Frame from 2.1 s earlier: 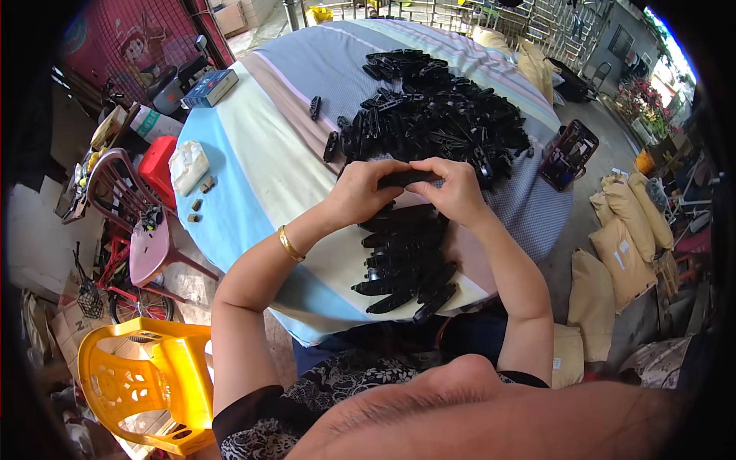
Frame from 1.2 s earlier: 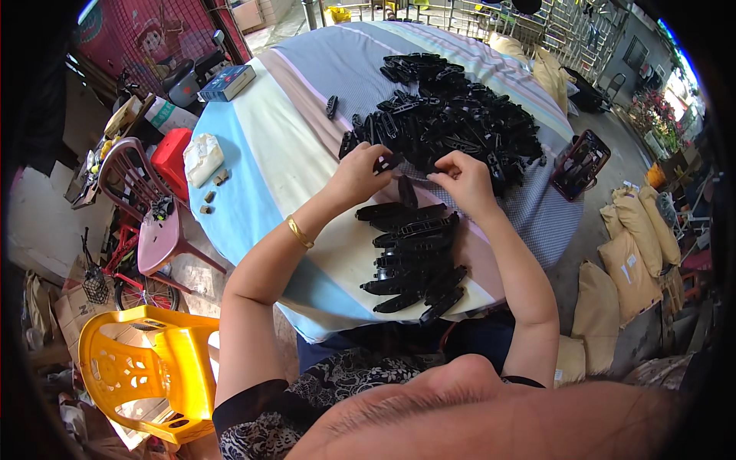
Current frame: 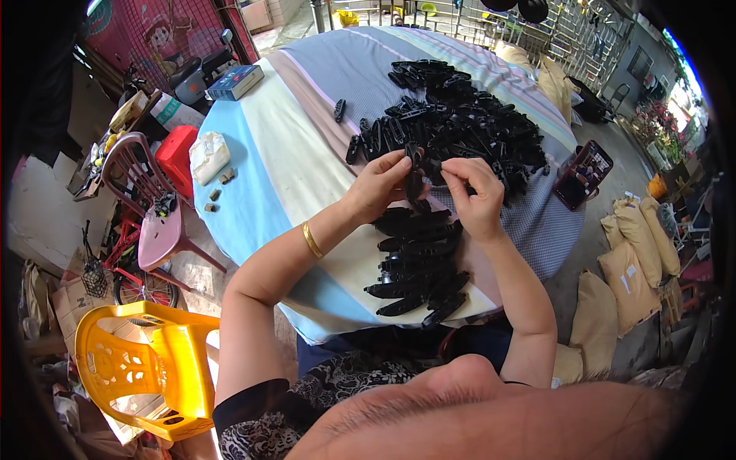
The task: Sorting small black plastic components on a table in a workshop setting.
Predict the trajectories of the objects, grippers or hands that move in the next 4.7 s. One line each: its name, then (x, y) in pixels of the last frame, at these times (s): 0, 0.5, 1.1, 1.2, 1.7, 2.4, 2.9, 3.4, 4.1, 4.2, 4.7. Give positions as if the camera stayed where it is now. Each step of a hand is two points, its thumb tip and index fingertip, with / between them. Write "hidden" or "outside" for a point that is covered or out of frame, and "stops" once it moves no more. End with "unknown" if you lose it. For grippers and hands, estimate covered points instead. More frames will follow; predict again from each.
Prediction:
black oval plastic hair clip: (413, 175) (415, 196) (419, 194) (422, 201) (358, 232) stops
black oval plastic hair clip: hidden hidden hidden hidden hidden (419, 168) (413, 168) (417, 175) (401, 202) stops
left hand: (408, 159)/(420, 161) (416, 186)/(424, 190) (417, 200)/(424, 184) (418, 206)/(417, 196) (400, 146)/(401, 127) (413, 174)/(416, 158) (413, 177)/(415, 160) (417, 181)/(415, 163) (397, 186)/(406, 176) (383, 168)/(397, 156) (402, 159)/(401, 149)
right hand: (444, 175)/(443, 170) (435, 193)/(427, 187) (444, 171)/(439, 160) (445, 176)/(437, 168) (437, 182)/(435, 175) (436, 173)/(440, 168) (437, 180)/(432, 173) (421, 192)/(419, 170) (446, 175)/(446, 169) (437, 182)/(438, 174) (442, 179)/(447, 169)

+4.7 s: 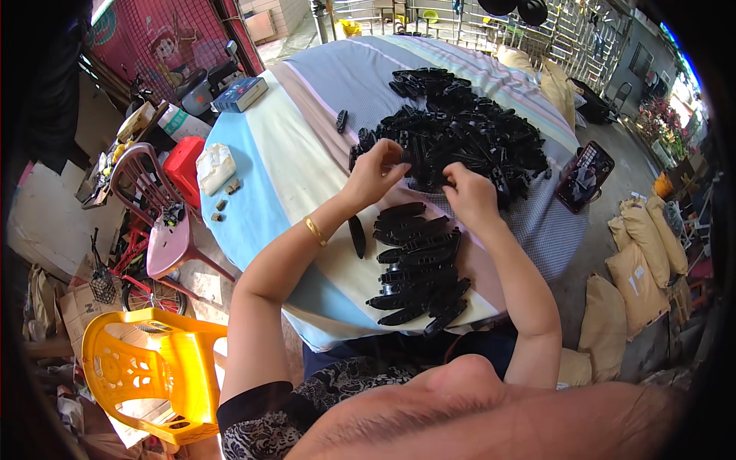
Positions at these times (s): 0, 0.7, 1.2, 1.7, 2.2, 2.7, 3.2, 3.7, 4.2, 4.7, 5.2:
black oval plastic hair clip: (394, 160) (419, 174) (417, 175) (424, 180) (406, 210) (406, 210) (406, 210) (406, 210) (406, 210) hidden hidden
black oval plastic hair clip: hidden hidden hidden hidden hidden (386, 167) (416, 182) (422, 176) (424, 181) (416, 203) (405, 209)
left hand: (405, 167)/(403, 158) (415, 180)/(421, 164) (416, 178)/(420, 163) (423, 190)/(425, 168) (399, 180)/(401, 167) (373, 172)/(383, 161) (424, 194)/(424, 178) (416, 184)/(417, 166) (419, 181)/(417, 164) (422, 214)/(423, 203) (413, 166)/(428, 159)
right hand: (445, 187)/(449, 176) (441, 178)/(441, 172) (437, 186)/(434, 182) (424, 199)/(425, 187) (468, 209)/(468, 196) (452, 208)/(452, 198) (437, 183)/(440, 179) (438, 182)/(441, 177) (433, 187)/(434, 178) (447, 182)/(443, 174) (447, 192)/(452, 189)

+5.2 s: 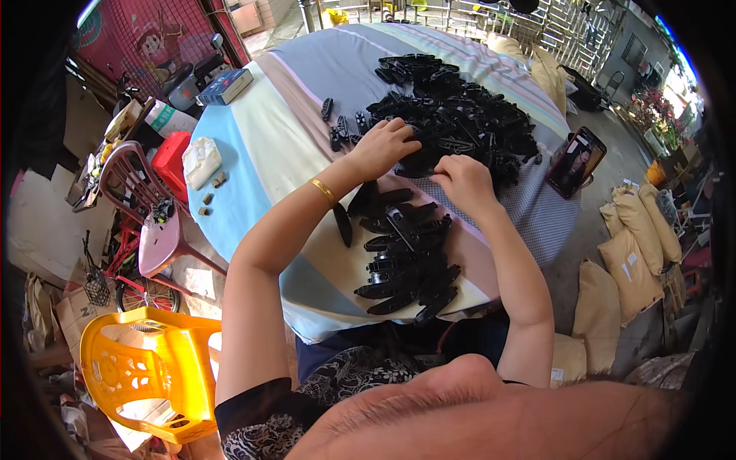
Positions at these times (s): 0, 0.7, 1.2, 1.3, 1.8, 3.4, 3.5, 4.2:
black oval plastic hair clip: (412, 136) (412, 164) (402, 183) (402, 183) (420, 177) hidden hidden hidden
left hand: (399, 152)/(415, 145) (413, 173)/(415, 160) (405, 163)/(413, 175) (404, 166)/(412, 178) (405, 188)/(415, 167) (409, 160)/(418, 154) (408, 158)/(418, 155) (402, 187)/(411, 169)
right hand: (435, 179)/(440, 176) (427, 171)/(429, 166) (429, 183)/(420, 177) (430, 185)/(420, 178) (419, 187)/(421, 165) (428, 171)/(431, 164) (431, 169)/(432, 162) (415, 183)/(417, 163)

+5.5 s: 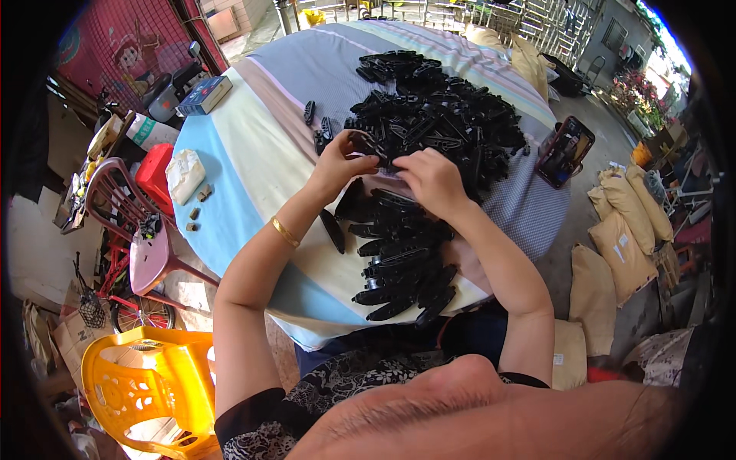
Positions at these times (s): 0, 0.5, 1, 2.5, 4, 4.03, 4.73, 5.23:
black oval plastic hair clip: (369, 147) (393, 161) (390, 164) (410, 200) (410, 200) (410, 200) (410, 200) hidden
black oval plastic hair clip: hidden hidden hidden (432, 138) (405, 166) (405, 164) (406, 171) (414, 206)
left hand: (374, 159)/(370, 142) (390, 171)/(391, 154) (395, 171)/(394, 156) (415, 164)/(421, 150) (401, 169)/(402, 159) (400, 164)/(402, 157) (403, 184)/(408, 167) (415, 209)/(422, 191)
right hand: (400, 175)/(398, 163) (416, 162)/(414, 157) (412, 173)/(406, 167) (440, 151)/(453, 119) (424, 164)/(423, 159) (425, 163)/(424, 158) (416, 175)/(414, 158) (455, 163)/(458, 155)

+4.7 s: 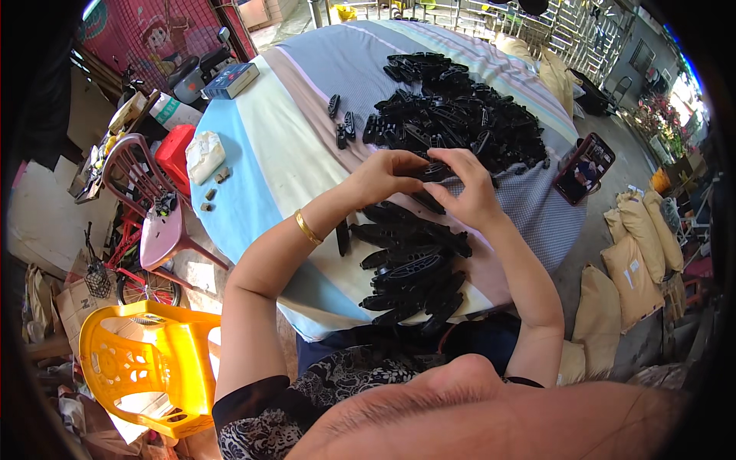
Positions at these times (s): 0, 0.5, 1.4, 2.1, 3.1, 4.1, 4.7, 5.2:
black oval plastic hair clip: (427, 171) (431, 207) stops
black oval plastic hair clip: hidden hidden (444, 165) (433, 164) (423, 184) hidden hidden hidden
black oval plastic hair clip: hidden hidden hidden hidden hidden (425, 165) (417, 148) (433, 174)
left hand: (422, 185)/(429, 168) (432, 211)/(441, 193) (436, 169)/(440, 152) (427, 164)/(434, 152) (431, 167)/(432, 179) (420, 173)/(435, 170) (412, 131)/(409, 133) (418, 156)/(433, 165)
right hand: (436, 177)/(435, 159) (475, 169)/(479, 161) (456, 165)/(457, 150) (450, 170)/(447, 161) (450, 184)/(441, 180) (465, 184)/(469, 169) (457, 174)/(459, 162) (444, 175)/(448, 170)

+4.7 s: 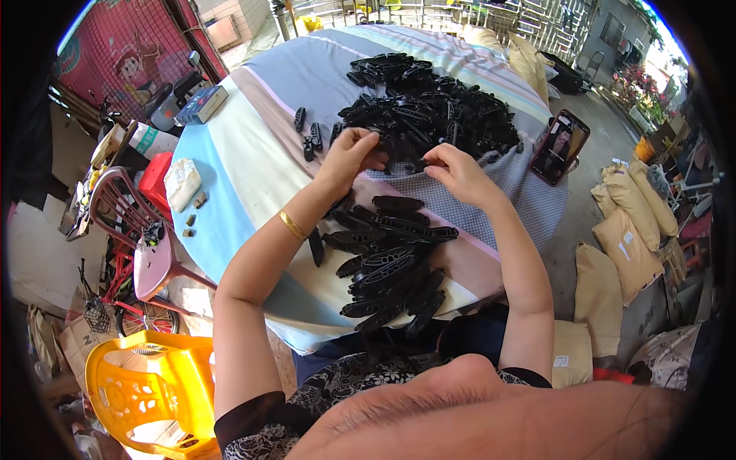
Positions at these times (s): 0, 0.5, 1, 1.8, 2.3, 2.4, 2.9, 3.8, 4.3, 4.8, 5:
black oval plastic hair clip: (382, 151) (400, 175) (400, 171) (401, 208) hidden hidden hidden hidden hidden hidden hidden
black oval plastic hair clip: hidden hidden hidden hidden (421, 142) (414, 145) (399, 164) (393, 161) (368, 236) stops
left hand: (375, 134)/(373, 136) (384, 158)/(401, 165) (394, 170)/(396, 163) (407, 199)/(407, 197) (404, 156)/(408, 145) (403, 155)/(399, 137) (398, 170)/(400, 158) (398, 172)/(395, 140) (384, 162)/(387, 148) (385, 155)/(386, 138) (396, 172)/(399, 156)
right hand: (426, 170)/(426, 158) (411, 174)/(414, 168) (406, 175)/(409, 164) (437, 161)/(438, 156) (430, 158)/(438, 146) (427, 156)/(437, 146) (417, 161)/(418, 156) (408, 173)/(403, 155) (428, 172)/(433, 166) (421, 163)/(426, 156) (414, 164)/(421, 161)

